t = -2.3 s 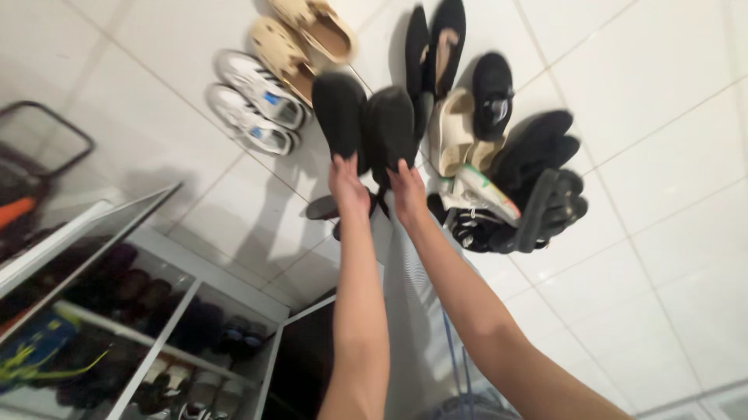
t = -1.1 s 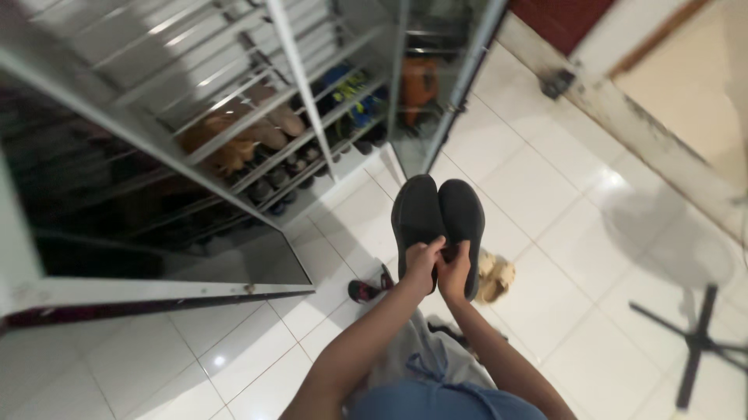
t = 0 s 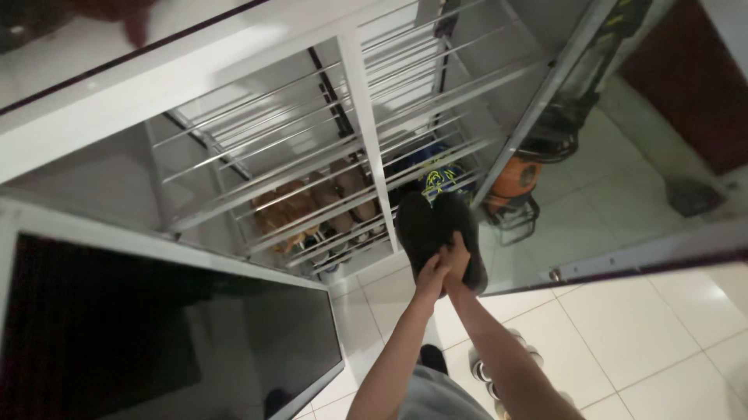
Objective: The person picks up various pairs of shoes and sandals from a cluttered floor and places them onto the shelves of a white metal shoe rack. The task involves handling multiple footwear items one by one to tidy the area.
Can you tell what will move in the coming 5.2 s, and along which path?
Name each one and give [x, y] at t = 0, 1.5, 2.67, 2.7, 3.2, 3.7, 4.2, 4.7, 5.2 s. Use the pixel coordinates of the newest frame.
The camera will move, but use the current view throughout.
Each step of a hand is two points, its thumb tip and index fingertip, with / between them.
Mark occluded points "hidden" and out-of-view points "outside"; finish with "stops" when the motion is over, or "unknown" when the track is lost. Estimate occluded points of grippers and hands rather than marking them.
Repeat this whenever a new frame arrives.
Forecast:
pair of black slip-on clogs: [439, 237] [388, 167] [384, 148] stops
left hand: [447, 267]/[441, 255] [418, 223]/[406, 217] outside outside outside outside outside outside outside
right hand: [447, 244]/[452, 234] [395, 172]/[403, 160] outside outside outside outside outside outside outside

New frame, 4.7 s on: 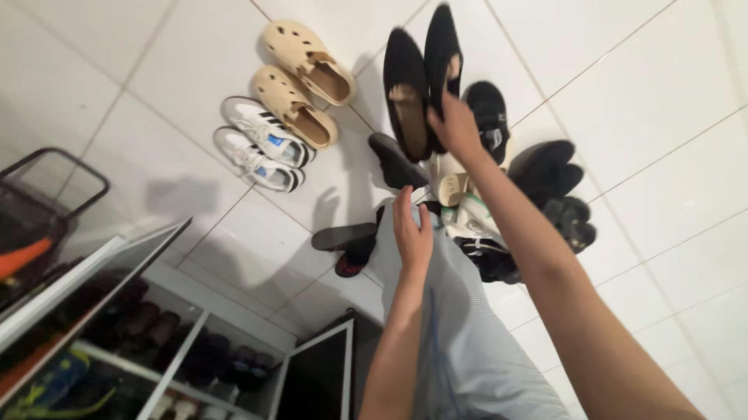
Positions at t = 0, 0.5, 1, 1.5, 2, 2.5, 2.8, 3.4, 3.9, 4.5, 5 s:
pair of black pointed flats: [423, 84] [341, 373] outside outside outside outside outside outside outside stops
left hand: [423, 205]/[409, 187] outside outside outside outside outside outside outside outside outside [309, 379]/[296, 366]
right hand: [431, 109]/[437, 90] [363, 352]/[373, 318] outside outside outside outside outside outside outside [342, 414]/[343, 402] [398, 324]/[400, 315]

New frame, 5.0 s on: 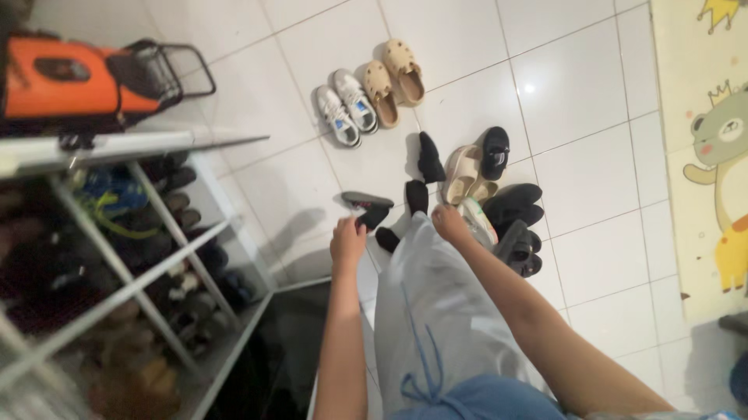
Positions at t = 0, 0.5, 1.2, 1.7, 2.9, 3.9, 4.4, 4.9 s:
black strap sneaker: [494, 153] [494, 153] [496, 151] [485, 152] [309, 295] outside outside outside
black strap sneaker: [430, 157] [430, 157] [430, 157] [431, 165] [291, 334] outside outside outside
left hand: [364, 229]/[355, 222] [407, 214]/[403, 209] [432, 187]/[423, 181] [430, 171]/[424, 171] [326, 319]/[313, 315] outside outside outside
right hand: [432, 214]/[432, 212] [474, 206]/[475, 204] [485, 172]/[493, 162] [481, 174]/[491, 170] [326, 326]/[316, 316] outside outside outside

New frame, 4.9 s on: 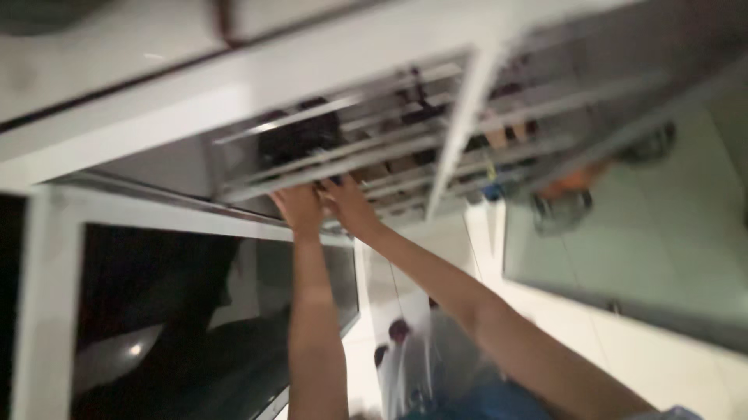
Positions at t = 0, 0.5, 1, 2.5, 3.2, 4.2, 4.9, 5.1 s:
pair of white striped sneakers: [512, 348] [512, 348] [512, 348] [512, 348] [512, 346] [391, 352] [354, 245] [358, 207]
pair of beige clogs: [531, 404] [531, 404] [531, 404] [531, 404] [525, 406] [469, 393] [514, 173] [507, 140]
left hand: [314, 186]/[301, 168] [402, 271]/[409, 262] [441, 368]/[454, 366] [483, 367]/[485, 355] [499, 357]/[497, 351] [375, 394]/[360, 386] [358, 278]/[347, 276] [367, 238]/[355, 244]
right hand: [327, 201]/[322, 178] [414, 307]/[416, 297] [429, 408]/[428, 405] [508, 408]/[519, 418] [527, 417]/[537, 416] [469, 401]/[485, 386] [519, 176]/[532, 153] [509, 145]/[520, 122]

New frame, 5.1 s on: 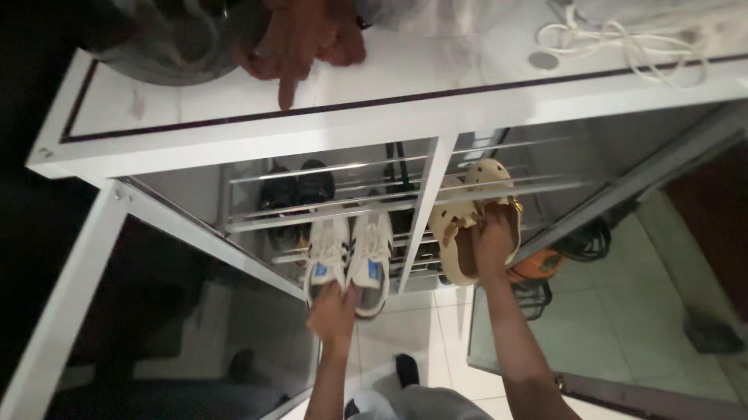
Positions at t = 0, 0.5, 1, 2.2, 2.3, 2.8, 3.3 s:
pair of white striped sneakers: [348, 259] [366, 207] [370, 201] [367, 209] [364, 210] [352, 208] [355, 202]
pair of beige clogs: [475, 219] [452, 196] [456, 193] [457, 197] [454, 200] [438, 195] [440, 190]
left hand: [353, 286]/[342, 291] [373, 224]/[362, 231] [377, 204]/[367, 195] [405, 217]/[405, 205] stops
right hand: [476, 223]/[485, 207] [460, 185]/[468, 170] [457, 173]/[464, 163] [478, 212]/[473, 196] [475, 218]/[469, 201] [463, 229]/[456, 211] [456, 223]/[454, 202]

